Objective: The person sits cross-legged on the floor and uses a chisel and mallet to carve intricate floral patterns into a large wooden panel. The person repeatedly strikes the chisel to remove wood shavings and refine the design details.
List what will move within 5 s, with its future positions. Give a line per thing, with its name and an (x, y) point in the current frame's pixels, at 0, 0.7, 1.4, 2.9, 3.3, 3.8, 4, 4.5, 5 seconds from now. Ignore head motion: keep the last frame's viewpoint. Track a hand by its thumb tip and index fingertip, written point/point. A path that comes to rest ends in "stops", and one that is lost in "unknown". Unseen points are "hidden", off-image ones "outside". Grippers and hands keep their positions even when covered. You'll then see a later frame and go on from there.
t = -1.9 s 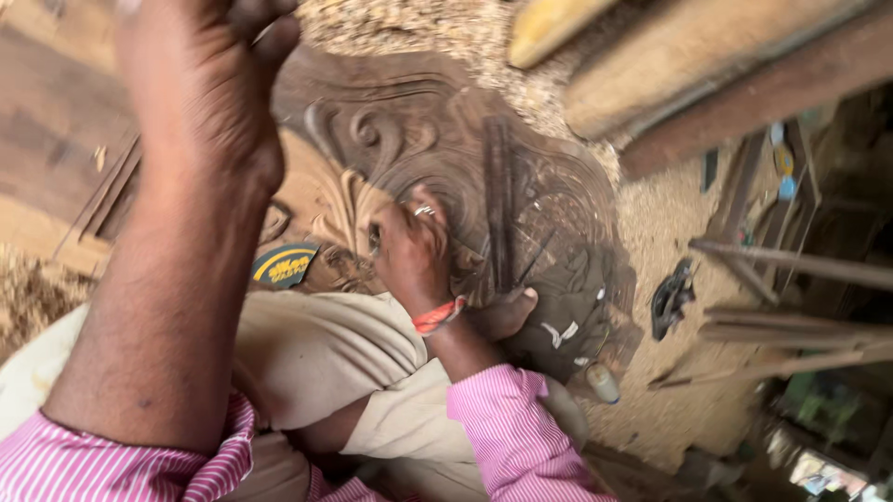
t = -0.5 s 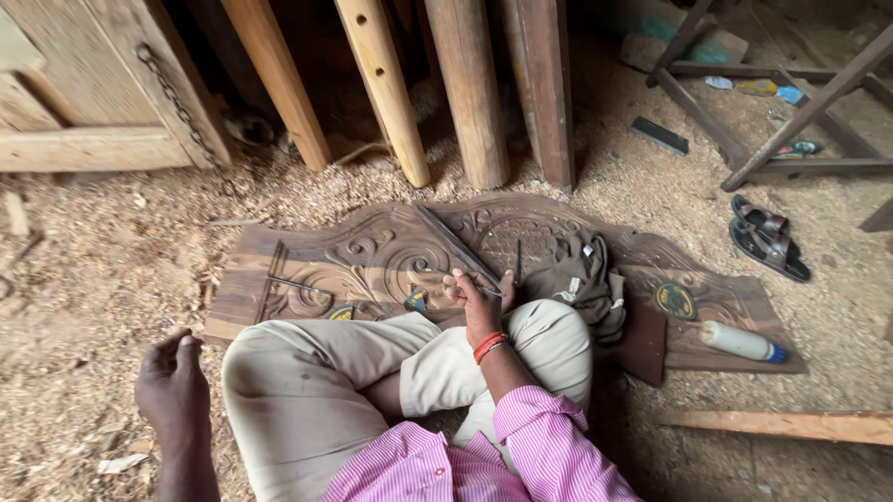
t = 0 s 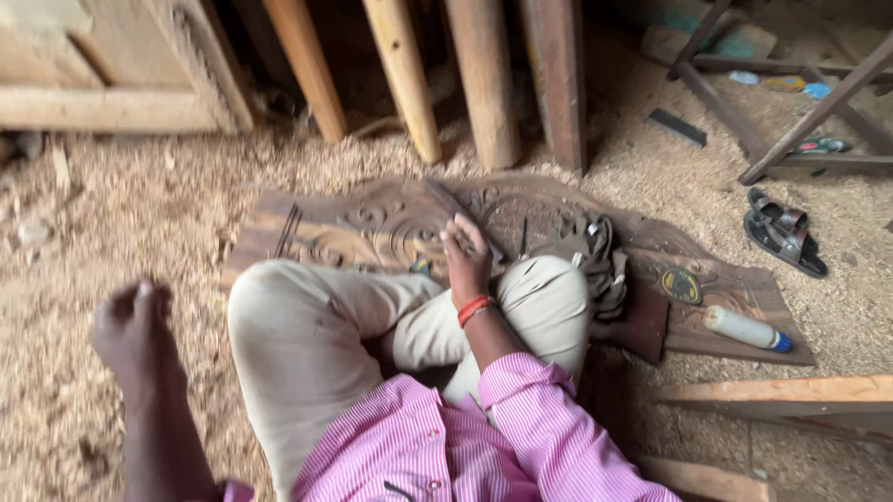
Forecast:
dark flat metal chisel: (465, 244) (425, 261) (435, 268) hidden (429, 255) stops
green and yellow sandpaper piece: (326, 282) (326, 282) (326, 282) hidden (303, 266) (313, 275) (306, 276) (286, 276) (294, 276)
green and yellow sandpaper wedge: (421, 265) (421, 265) (421, 265) (371, 237) (382, 243) stops
left hand: (147, 285)/(152, 276) (138, 310)/(135, 297) (257, 290)/(218, 266) (274, 290)/(227, 264) stops
right hand: (445, 235)/(455, 218) (426, 265)/(425, 252) (438, 273)/(437, 265) (367, 231)/(373, 226) (303, 282)/(296, 271) (328, 274)/(305, 269) (317, 273)/(298, 268) (303, 274)/(282, 271) (309, 273)/(288, 271)

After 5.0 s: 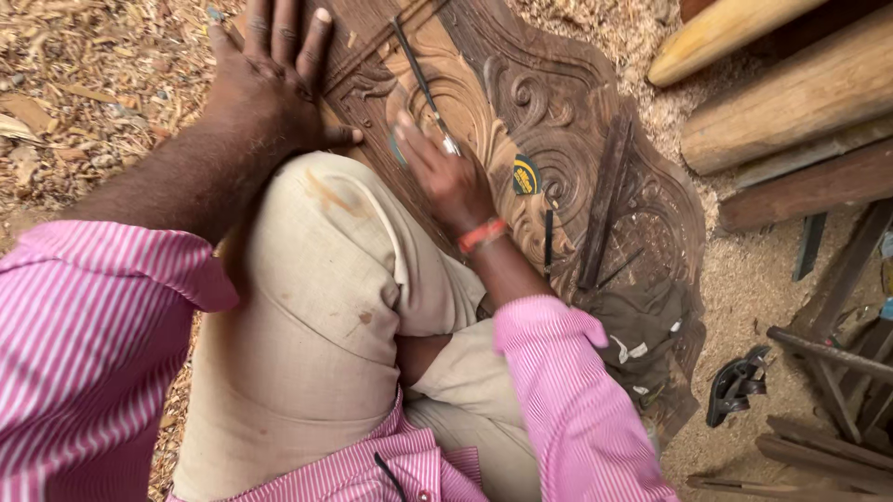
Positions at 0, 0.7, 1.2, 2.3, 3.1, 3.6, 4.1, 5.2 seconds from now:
long thin metal gouge: (419, 77) (419, 77) (419, 77) (419, 77) (419, 77) (419, 77) (419, 77) (536, 162)
green and yellow sandpaper piece: (399, 144) (385, 133) (419, 171) (421, 169) (444, 171) (486, 234) (505, 291) (486, 161)
left hand: (359, 143)/(323, 12) (360, 141)/(326, 11) (359, 139)/(328, 8) (363, 134)/outside (373, 134)/outside (383, 117)/outside (501, 314)/(530, 286) (517, 169)/(509, 149)
right hand: (421, 160)/(399, 128) (414, 154)/(390, 125) (439, 175)/(414, 151) (439, 178)/(417, 152) (456, 188)/(446, 160) (499, 239)/(497, 232) (524, 307)/(521, 287) (534, 199)/(531, 192)

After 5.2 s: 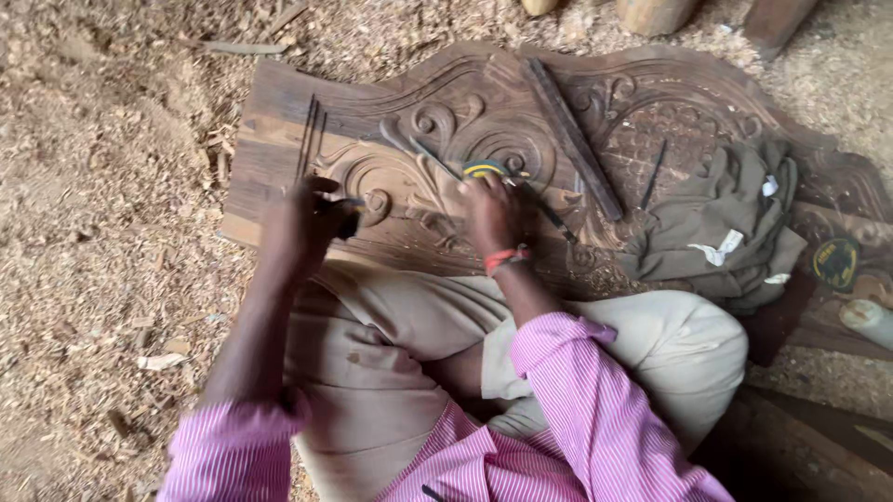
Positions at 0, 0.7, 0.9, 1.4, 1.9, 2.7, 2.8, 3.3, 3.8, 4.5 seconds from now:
long thin metal gouge: (440, 163) (470, 160) stops
green and yellow sandpaper piece: (345, 218) (376, 194) (370, 198) (381, 199) (376, 194) (369, 205) (372, 197) (371, 200) (366, 208) (383, 202)
left hand: (350, 206)/(344, 200) (382, 181)/(372, 179) (384, 198)/(371, 197) (391, 198)/(373, 187) (388, 189)/(368, 181) (371, 211)/(355, 208) (373, 206)/(355, 199) (374, 206)/(357, 196) (366, 216)/(356, 198) (384, 207)/(377, 190)
right hand: (471, 182)/(466, 179) (495, 191)/(521, 172) stops

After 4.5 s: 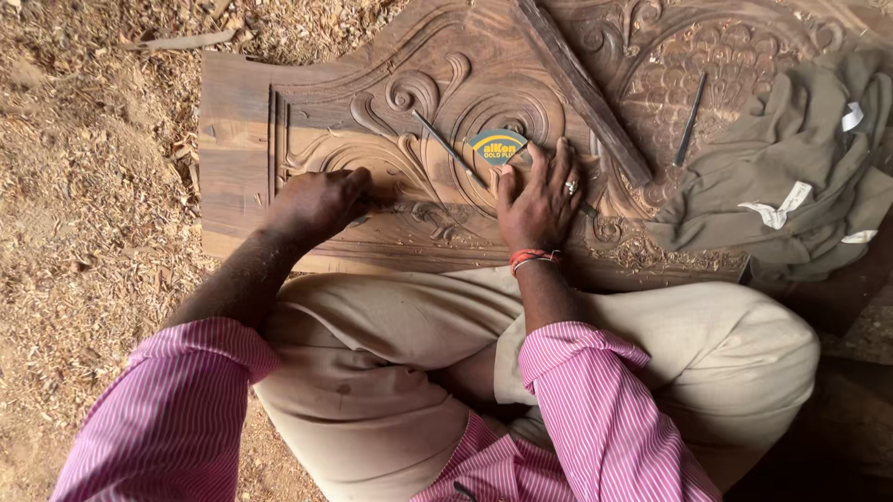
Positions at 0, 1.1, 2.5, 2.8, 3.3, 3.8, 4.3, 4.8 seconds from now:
green and yellow sandpaper piece: (370, 198) (349, 210) (363, 212) (372, 209) (376, 207) (347, 220) (480, 281) (553, 223)
left hand: (372, 205)/(361, 184) (341, 219)/(337, 202) (345, 225)/(350, 210) (378, 216)/(366, 200) (382, 211)/(366, 197) (354, 215)/(335, 203) (479, 306)/(463, 275) (454, 478)/(428, 449)
right hand: (506, 168)/(536, 139) (507, 171)/(537, 144) (510, 172)/(539, 144) (509, 170)/(537, 142) (514, 168)/(543, 138) (519, 174)/(549, 143) (516, 230)/(488, 214) (553, 226)/(548, 210)

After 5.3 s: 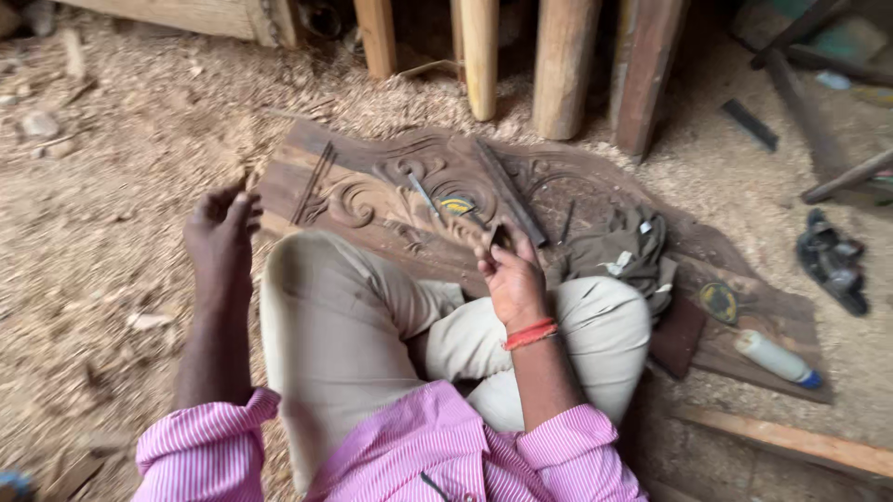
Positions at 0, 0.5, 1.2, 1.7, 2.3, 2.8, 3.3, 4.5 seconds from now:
green and yellow sandpaper piece: (498, 240) (458, 230) (438, 210) (436, 209) (444, 215) (435, 222) (437, 214) (436, 194)
left hand: (245, 199)/(241, 187) (313, 191)/(303, 173) (332, 178)/(323, 162) (327, 185)/(321, 171) (327, 198)/(323, 182) (329, 201)/(322, 186) (329, 201)/(324, 188) (328, 204)/(322, 197)
right hand: (496, 249)/(502, 222) (443, 237)/(447, 229) (436, 221)/(433, 211) (450, 222)/(436, 215) (452, 227)/(443, 214) (451, 233)/(438, 228) (451, 222)/(439, 219) (440, 207)/(434, 198)

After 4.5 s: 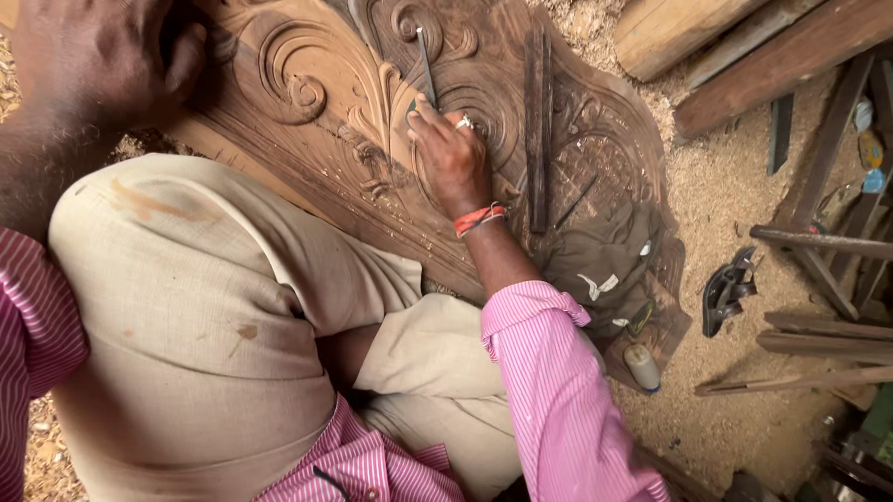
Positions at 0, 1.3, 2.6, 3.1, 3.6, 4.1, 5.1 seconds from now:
green and yellow sandpaper piece: (416, 112) hidden hidden hidden (395, 180) (420, 214) (403, 172)
left hand: (176, 42)/(158, 11) (173, 27)/outside (177, 48)/outside (178, 46)/outside (176, 49)/(166, 6) (177, 45)/(169, 33) (184, 41)/outside
right hand: (413, 138)/(409, 119) (405, 140)/(395, 124) (435, 109)/(435, 102) (438, 125)/(431, 108) (418, 194)/(396, 180) (438, 225)/(414, 211) (418, 180)/(403, 165)

